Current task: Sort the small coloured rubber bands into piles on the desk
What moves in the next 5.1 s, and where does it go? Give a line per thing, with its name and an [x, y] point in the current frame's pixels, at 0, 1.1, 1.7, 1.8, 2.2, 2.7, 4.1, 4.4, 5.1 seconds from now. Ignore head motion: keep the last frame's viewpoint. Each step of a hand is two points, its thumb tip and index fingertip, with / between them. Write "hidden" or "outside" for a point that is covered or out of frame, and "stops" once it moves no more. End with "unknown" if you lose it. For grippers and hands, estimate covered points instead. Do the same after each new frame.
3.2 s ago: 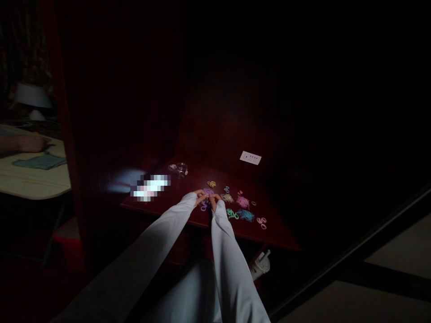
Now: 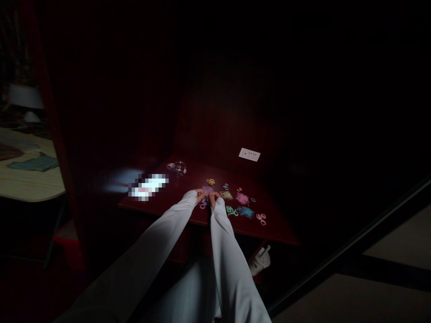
left hand: [208, 193]/[201, 197] [206, 193]/[202, 198] [208, 193]/[202, 198] [208, 193]/[202, 198] [208, 192]/[201, 197] [186, 194]/[185, 186] [181, 196]/[179, 186] [181, 196]/[179, 187] [150, 197]/[151, 185]

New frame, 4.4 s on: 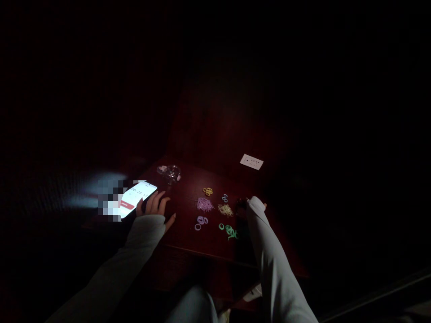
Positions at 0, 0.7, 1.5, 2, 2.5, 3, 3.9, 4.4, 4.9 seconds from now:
smartphone: [131, 200] [132, 199] [144, 197] [153, 203] [152, 201] [150, 203] stops
left hand: [171, 211]/[169, 199] [128, 213]/[131, 197] [145, 204]/[130, 198] [152, 216]/[141, 199] [150, 216]/[140, 199] [148, 216]/[145, 203] stops
right hand: [247, 196]/[249, 202] [209, 238]/[202, 224] [197, 252]/[195, 236] stops

